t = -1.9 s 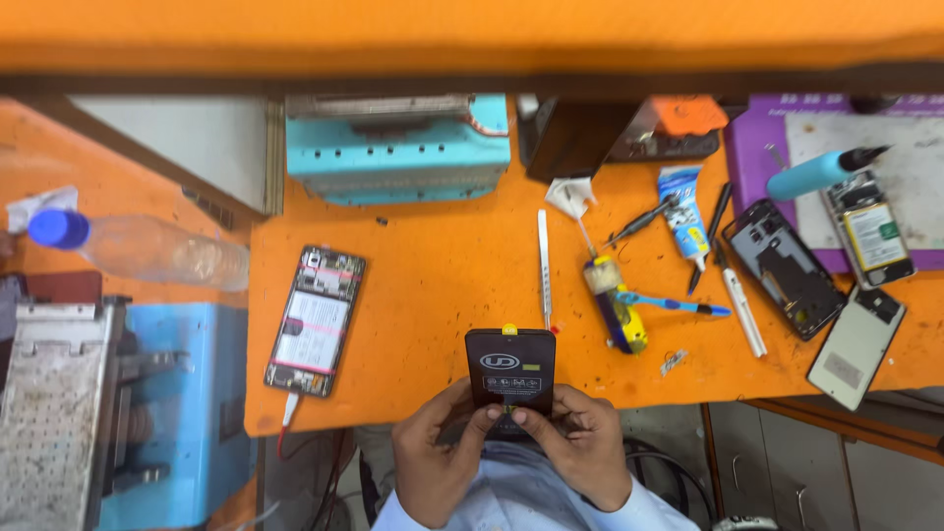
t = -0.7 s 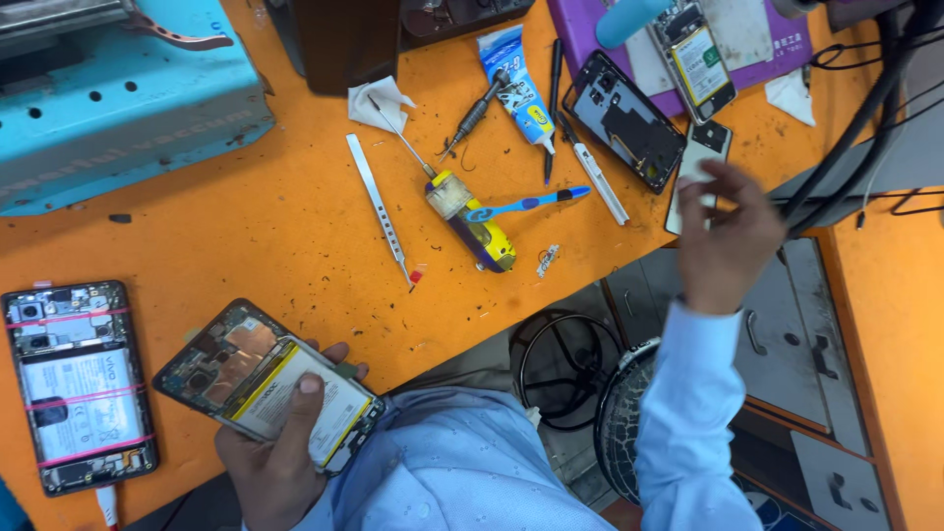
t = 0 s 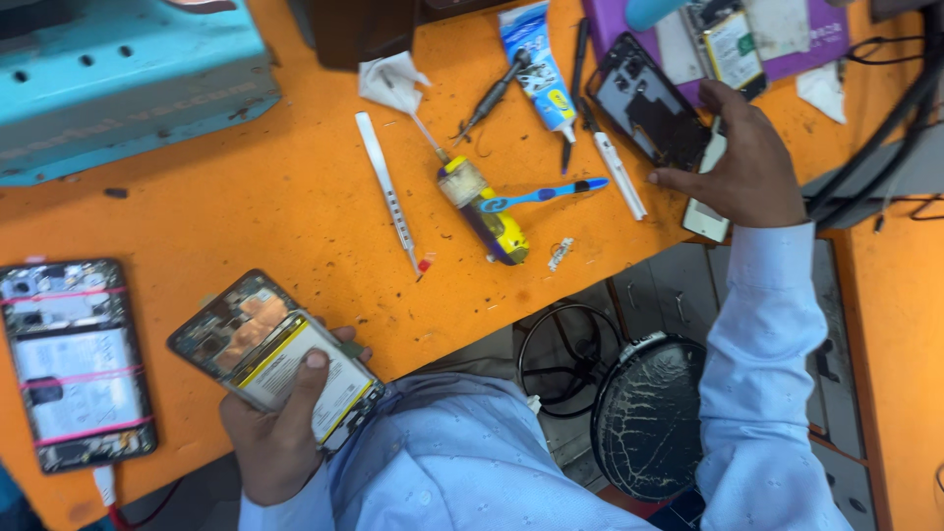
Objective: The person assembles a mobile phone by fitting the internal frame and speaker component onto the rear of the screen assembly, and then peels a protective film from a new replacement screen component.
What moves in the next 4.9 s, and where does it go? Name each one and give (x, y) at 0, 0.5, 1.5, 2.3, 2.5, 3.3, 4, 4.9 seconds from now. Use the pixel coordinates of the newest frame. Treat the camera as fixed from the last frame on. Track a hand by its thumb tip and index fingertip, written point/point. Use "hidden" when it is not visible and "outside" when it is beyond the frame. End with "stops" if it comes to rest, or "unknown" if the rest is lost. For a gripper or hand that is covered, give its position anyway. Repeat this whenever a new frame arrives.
phone screen assembly with yellow-edged battery: (277, 363) (268, 365) (256, 390) (221, 421) (219, 422) (229, 421) (219, 433) (198, 416)
black internal phone frame: (649, 106) (555, 148) (114, 345) (94, 292) (83, 298) (82, 295) (22, 293) (109, 444)
grey phone back cover: (642, 103) (550, 141) (319, 234) (214, 226) (218, 224) (285, 216) stops
left hand: (318, 357)/(315, 330) (320, 354)/(319, 328) (308, 369)/(310, 341) (279, 394)/(288, 366) (277, 392)/(289, 364) (280, 390)/(296, 363) (271, 398)/(279, 364) (267, 383)/(265, 349)

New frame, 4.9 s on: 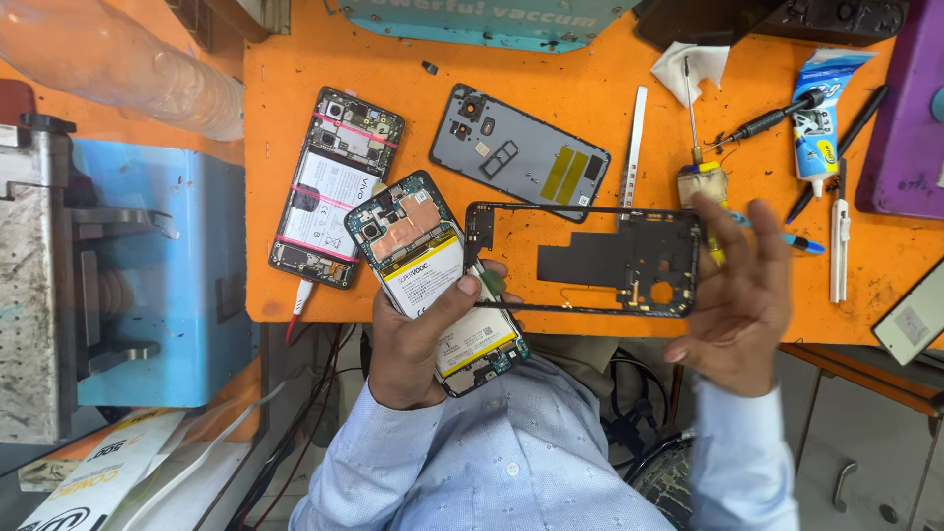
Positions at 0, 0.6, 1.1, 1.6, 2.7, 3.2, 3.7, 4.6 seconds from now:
phone screen assembly with yellow-edged battery: (435, 280) (482, 267) (473, 242) (469, 259) (461, 257) stops
black internal phone frame: (583, 261) (713, 248) (605, 230) (697, 217) (724, 248) (598, 280) (565, 240) (534, 205)
thin copper flex cable: hidden hidden hidden (548, 224) (551, 220) (580, 254) (574, 261) (625, 287)
left hand: (472, 284)/(473, 255) (505, 277)/(520, 246) (401, 264)/(470, 209) (466, 294)/(467, 261) (527, 239)/(525, 233) (579, 308)/(590, 299) (561, 279)/(564, 263) (512, 234)/(415, 176)
right hand: (650, 359)/(736, 211) (644, 323)/(727, 207) (576, 289)/(657, 203) (685, 284)/(696, 218) (798, 284)/(692, 223) (681, 272)/(617, 270) (575, 295)/(602, 275) (647, 289)/(658, 269)

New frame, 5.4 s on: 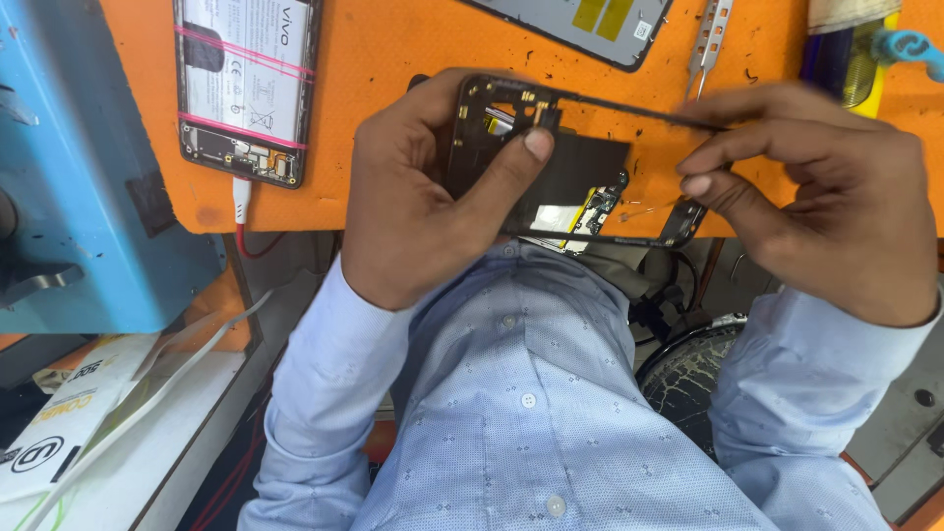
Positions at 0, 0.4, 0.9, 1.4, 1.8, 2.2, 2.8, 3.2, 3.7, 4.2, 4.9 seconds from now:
black internal phone frame: (583, 162) (587, 176) (572, 172) (583, 182) (584, 182) (586, 187) (575, 211) (580, 216) (581, 218) (585, 218) (592, 221)
thin copper flex cable: (652, 204) (668, 134) (624, 127) (579, 119) (583, 103) hidden hidden hidden hidden hidden hidden
left hand: (542, 148)/(533, 117) (541, 163)/(522, 99) (524, 157)/(503, 109) (547, 169)/(528, 122) (550, 177)/(536, 117) (557, 178)/(538, 134) (552, 193)/(536, 143) (558, 172)/(553, 143) (554, 177)/(536, 162) (570, 178)/(548, 166) (586, 190)/(561, 168)
right hand: (697, 182)/(693, 163) (724, 177)/(704, 152) (685, 190)/(662, 175) (645, 148)/(667, 135) (647, 143)/(677, 120) (629, 127)/(671, 108) (623, 145)/(654, 132) (612, 156)/(649, 137) (603, 165)/(647, 146) (602, 168)/(646, 160) (619, 183)/(667, 158)

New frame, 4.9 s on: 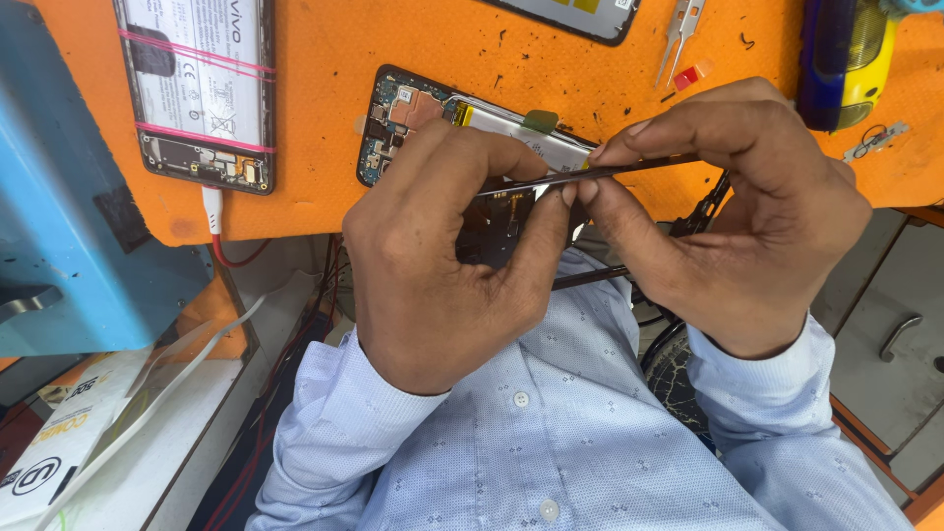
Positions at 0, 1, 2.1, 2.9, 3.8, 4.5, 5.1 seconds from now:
phone screen assembly with yellow-edged battery: (484, 127) (484, 127) (484, 127) (484, 127) (484, 127) (504, 165) (546, 140)
black internal phone frame: (572, 218) (569, 199) (581, 136) (541, 192) (537, 171) (560, 77) (521, 109)
thin copper flex cable: hidden hidden (573, 194) (526, 244) hidden hidden hidden
left hand: (562, 187)/(532, 165) (564, 232)/(529, 202) (548, 243)/(543, 220) (460, 260)/(453, 206) (417, 206)/(405, 82) (473, 217)/(427, 62) (487, 202)/(493, 197)
right hand: (601, 174)/(651, 145) (614, 184)/(670, 156) (555, 233)/(584, 212) (538, 276)/(543, 259) (542, 244)/(545, 235) (543, 172)/(561, 170) (517, 201)/(533, 195)

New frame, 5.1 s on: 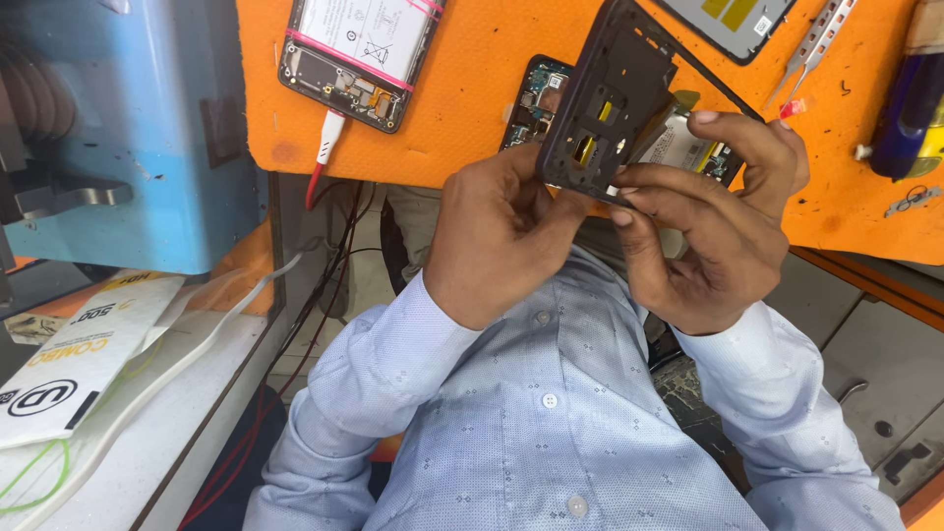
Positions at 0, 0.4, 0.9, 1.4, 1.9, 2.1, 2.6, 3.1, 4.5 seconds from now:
phone screen assembly with yellow-edged battery: (649, 145) (658, 141) (652, 138) (678, 158) stops
black internal phone frame: (642, 111) (641, 124) (630, 143) (636, 120) (643, 114) (641, 117) (641, 125) (642, 137) (654, 143)
left hand: (590, 191)/(591, 188) (575, 190)/(557, 177) (571, 187)/(548, 162) (544, 174)/(527, 169) (552, 173)/(534, 177) (554, 175)/(534, 179) (558, 175)/(533, 182) (554, 175)/(528, 184) (561, 170)/(549, 167)
right hand: (616, 195)/(631, 192) (615, 199)/(620, 197) (608, 208)/(616, 203) (610, 195)/(619, 190) (627, 186)/(625, 178) (629, 186)/(625, 175) (633, 197)/(625, 183) (635, 204)/(629, 193) (634, 213)/(633, 188)

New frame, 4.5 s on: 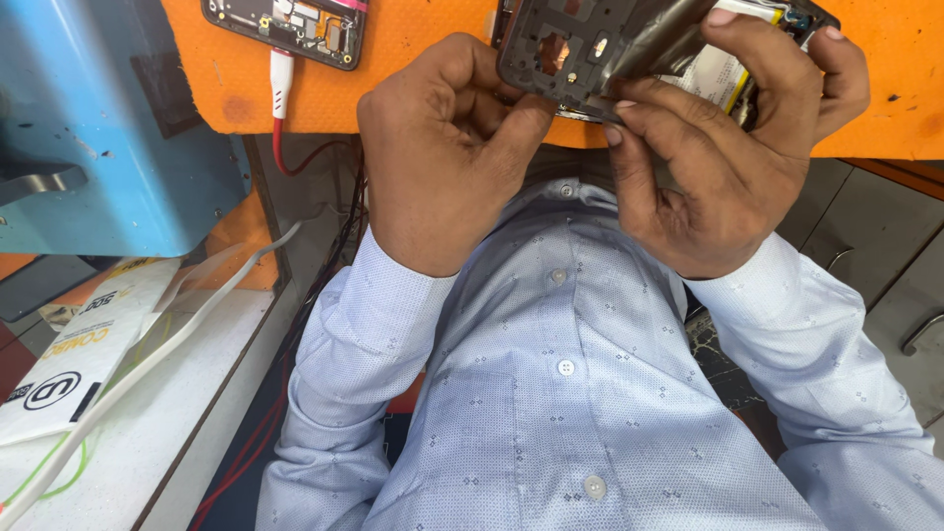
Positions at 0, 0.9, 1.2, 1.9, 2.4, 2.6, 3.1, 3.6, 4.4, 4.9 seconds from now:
phone screen assembly with yellow-edged battery: (686, 66) (686, 66) (686, 66) (686, 66) (686, 66) (686, 66) (686, 66) (686, 66) (686, 66) (593, 72)
black internal phone frame: (649, 47) (646, 44) (649, 47) (656, 40) (647, 43) (646, 40) (640, 42) (642, 48) (640, 62) (626, 66)
thin copper flex cable: hidden hidden hidden hidden hidden hidden (622, 87) (628, 92) (615, 100) (606, 102)
left hand: (538, 95)/(523, 93) (547, 93)/(524, 99) (549, 95)/(524, 95) (540, 95)/(518, 110) (482, 102)/(487, 68) (500, 94)/(524, 72) (514, 87)/(531, 95) (512, 84)/(502, 131) (503, 79)/(472, 130) (423, 91)/(421, 110)
right hand: (632, 140)/(631, 111) (639, 132)/(628, 106) (636, 135)/(627, 110) (638, 134)/(640, 114) (630, 145)/(631, 126) (639, 145)/(638, 128) (670, 145)/(641, 124) (667, 151)/(654, 130) (683, 130)/(742, 9) (663, 130)/(712, 5)

